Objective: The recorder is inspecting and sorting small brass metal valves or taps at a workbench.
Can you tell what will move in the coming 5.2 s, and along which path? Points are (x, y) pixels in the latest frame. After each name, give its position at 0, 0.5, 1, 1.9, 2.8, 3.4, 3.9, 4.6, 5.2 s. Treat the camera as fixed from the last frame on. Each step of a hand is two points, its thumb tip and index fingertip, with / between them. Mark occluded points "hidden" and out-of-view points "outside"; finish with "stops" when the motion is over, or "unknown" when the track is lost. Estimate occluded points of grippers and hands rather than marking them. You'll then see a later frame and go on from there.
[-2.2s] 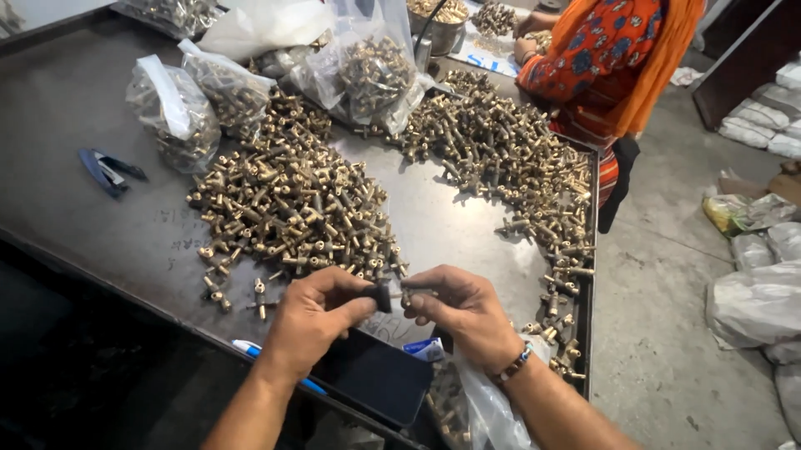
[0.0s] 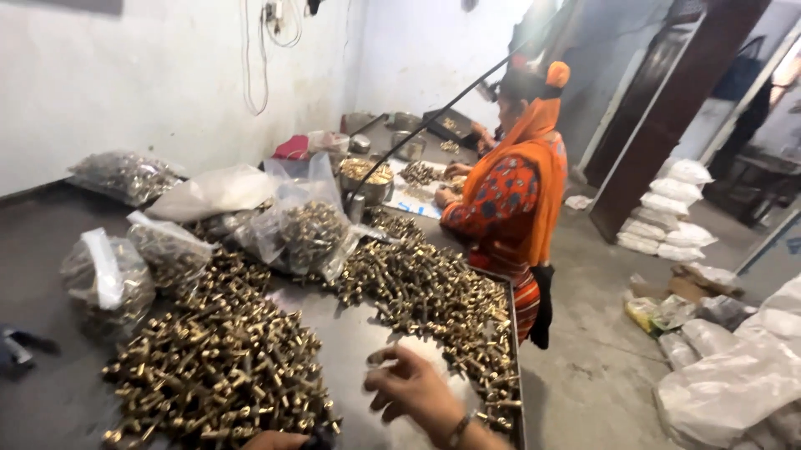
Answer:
black knob tool: hidden (322, 439) outside outside outside outside outside outside (314, 448)
small brass valve: hidden (344, 436) (339, 446) outside hidden hidden hidden hidden hidden
small brass valve: hidden hidden hidden hidden hidden hidden (401, 419) (371, 420) (342, 435)
right hand: (370, 373)/(370, 366) (343, 437)/(335, 423) outside/(338, 442) outside (349, 388)/(356, 333) (412, 407)/(406, 388) (403, 433)/(406, 410) (381, 403)/(380, 407) (352, 429)/(345, 424)

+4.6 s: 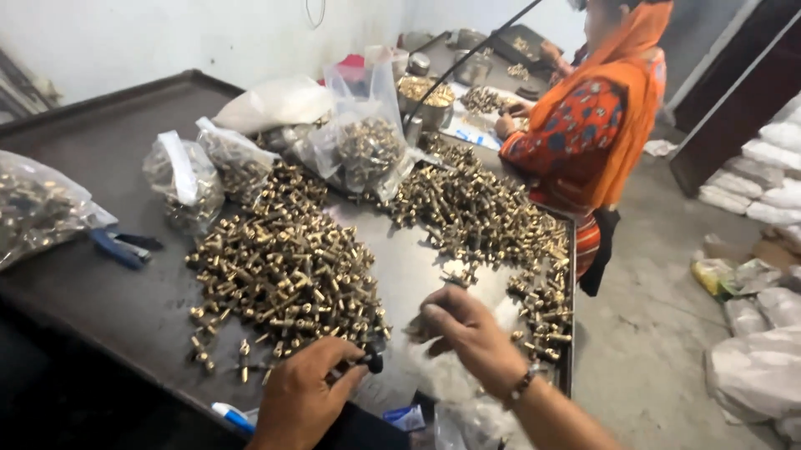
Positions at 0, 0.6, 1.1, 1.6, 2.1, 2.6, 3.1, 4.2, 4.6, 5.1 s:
black knob tool: (373, 361) (366, 343) (363, 342) (361, 339) (364, 331) (362, 339) (363, 333) (366, 338) (366, 346) (370, 356)
small brass valve: (419, 328) (391, 337) (385, 346) (382, 337) (385, 331) (385, 336) (383, 339) (389, 337) (384, 343) (389, 357)
left hand: (363, 369)/(356, 352) (357, 354)/(351, 334) (350, 353)/(349, 334) (348, 350)/(348, 336) (353, 344)/(350, 322) (350, 348)/(350, 328) (350, 344)/(351, 327) (354, 347)/(354, 328) (353, 343)/(358, 342) (358, 365)/(355, 349)
right hand: (430, 314)/(428, 317) (400, 333)/(394, 328) (386, 355)/(385, 344) (386, 346)/(382, 339) (398, 333)/(394, 327) (393, 340)/(388, 330) (391, 348)/(390, 337) (397, 345)/(396, 334) (394, 353)/(393, 343) (398, 351)/(392, 351)

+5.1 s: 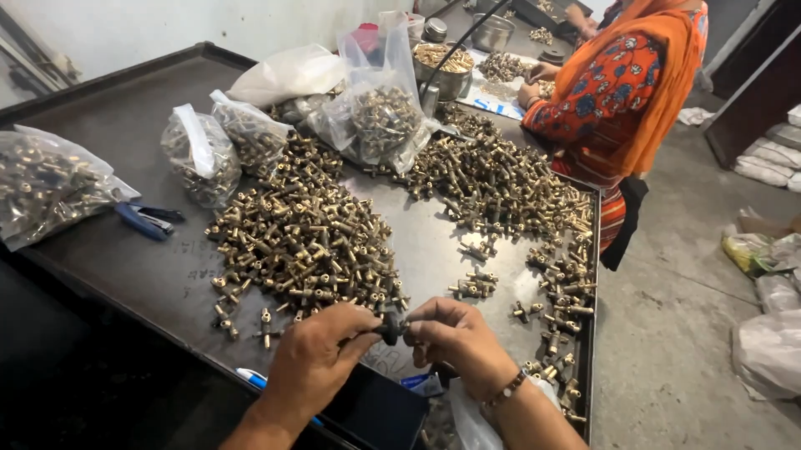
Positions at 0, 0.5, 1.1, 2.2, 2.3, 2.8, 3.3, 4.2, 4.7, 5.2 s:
black knob tool: (389, 329) (377, 324) (373, 315) (379, 322) (385, 318) (369, 310) (381, 314) (376, 306) (350, 293) (361, 294)
small brass valve: hidden hidden (425, 289) (399, 320) (400, 314) hidden hidden hidden hidden hidden
small brass valve: hidden hidden hidden hidden hidden hidden (459, 276) (394, 305) (373, 285) (377, 291)
left hand: (377, 337)/(374, 322) (367, 330)/(359, 317) (362, 321)/(355, 309) (368, 329)/(368, 316) (374, 326)/(370, 312) (358, 322)/(353, 308) (373, 324)/(364, 310) (365, 316)/(362, 300) (342, 304)/(337, 291) (349, 305)/(346, 290)
right hand: (418, 324)/(412, 324) (477, 259)/(475, 242) (434, 291)/(434, 278) (402, 317)/(398, 317) (403, 311)/(400, 322) (393, 286)/(396, 243) (468, 279)/(473, 272) (406, 294)/(397, 307) (377, 269)/(376, 293) (377, 275)/(377, 298)

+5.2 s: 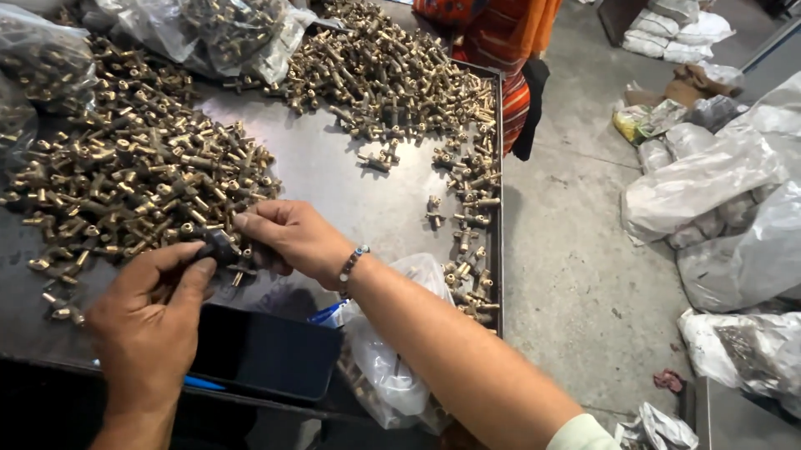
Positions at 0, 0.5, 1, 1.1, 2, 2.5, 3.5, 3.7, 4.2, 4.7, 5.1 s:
black knob tool: (219, 246) (223, 254) (208, 256) (209, 256) (225, 266) (197, 250) (209, 248) (214, 251) (218, 257) (191, 254) (227, 260)
small brass valve: hidden hidden hidden hidden (345, 182) (236, 231) (246, 232) (241, 237) (243, 250) hidden hidden
small brass valve: hidden hidden hidden hidden hidden (365, 164) (365, 164) (365, 164) (365, 164) (365, 164) (352, 175)
left hand: (205, 263)/(196, 245) (210, 272)/(196, 263) (196, 269)/(182, 261) (197, 269)/(183, 260) (213, 276)/(201, 265) (189, 266)/(175, 253) (198, 263)/(189, 255) (201, 266)/(194, 257) (196, 267)/(200, 256) (189, 269)/(171, 264) (220, 275)/(203, 266)
right hand: (239, 218)/(248, 245) (240, 226)/(247, 255) (269, 196)/(262, 162) (332, 209)/(321, 189) (355, 185)/(351, 172) (238, 237)/(234, 222) (255, 217)/(249, 231) (251, 224)/(250, 240) (245, 247)/(231, 243) (260, 200)/(265, 228) (339, 166)/(349, 143)

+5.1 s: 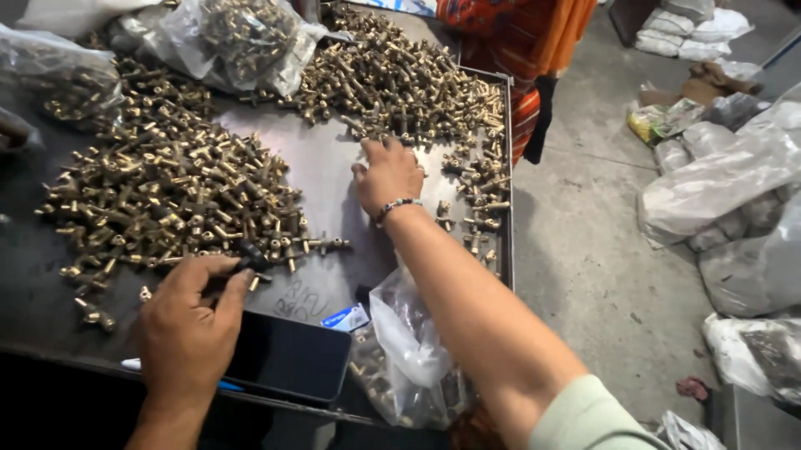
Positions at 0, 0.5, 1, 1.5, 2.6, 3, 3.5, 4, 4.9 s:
black knob tool: (250, 257) (267, 264) (254, 254) (247, 253) (265, 268) (264, 255) (255, 257) (262, 253) (261, 257)
small brass valve: (369, 178) (355, 189) (284, 248) (280, 246) (286, 259) (287, 252) (276, 251) (285, 248) (282, 248)
left hand: (244, 272)/(228, 263) (257, 276)/(244, 265) (245, 273)/(234, 259) (233, 269)/(226, 254) (251, 281)/(242, 266) (244, 265)/(240, 250) (232, 256)/(241, 263) (247, 260)/(231, 252) (247, 268)/(246, 256)
right hand: (355, 169)/(365, 147) (349, 193)/(354, 182) (292, 245)/(279, 234) (292, 241)/(286, 228) (292, 256)/(290, 256) (293, 251)/(286, 243) (285, 261)/(281, 249) (292, 247)/(283, 238) (292, 247)/(282, 243)

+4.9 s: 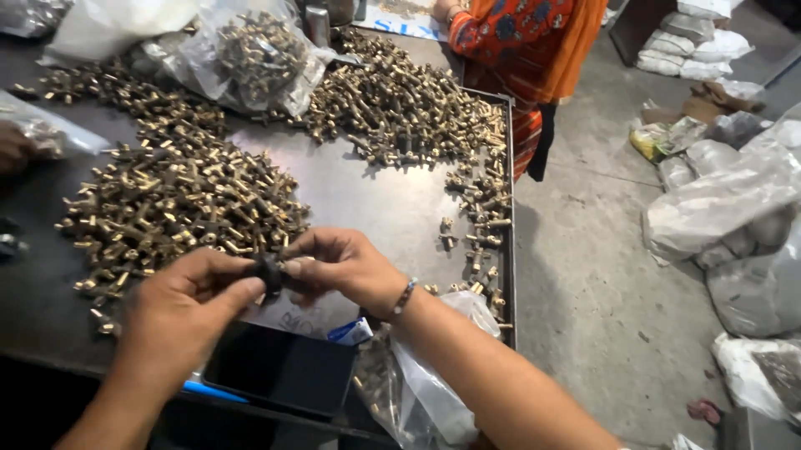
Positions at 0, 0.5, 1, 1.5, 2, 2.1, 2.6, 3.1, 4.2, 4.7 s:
black knob tool: (268, 275) (245, 285) (264, 299) (310, 269) (313, 272) (311, 274) (298, 288) (253, 301) (322, 261) (296, 237)
small brass valve: (447, 234) (447, 234) (441, 230) (329, 253) (331, 265) (326, 268) (319, 284) hidden hidden hidden
handful of brass valves: hidden hidden hidden hidden hidden hidden hidden hidden (367, 189) (379, 216)
left hand: (254, 285)/(254, 274) (235, 297)/(221, 285) (252, 310)/(244, 297) (298, 286)/(289, 269) (299, 288)/(293, 268) (295, 290)/(292, 269) (280, 307)/(275, 287) (239, 319)/(232, 301) (306, 260)/(311, 250) (278, 242)/(285, 229)
right hand: (296, 265)/(287, 262) (282, 224)/(293, 153) (438, 243)/(453, 232) (358, 248)/(360, 233) (348, 268)/(347, 253) (341, 273)/(340, 259) (331, 280)/(323, 279) (338, 190)/(345, 138) (350, 224)/(352, 208) (372, 250)/(371, 238)

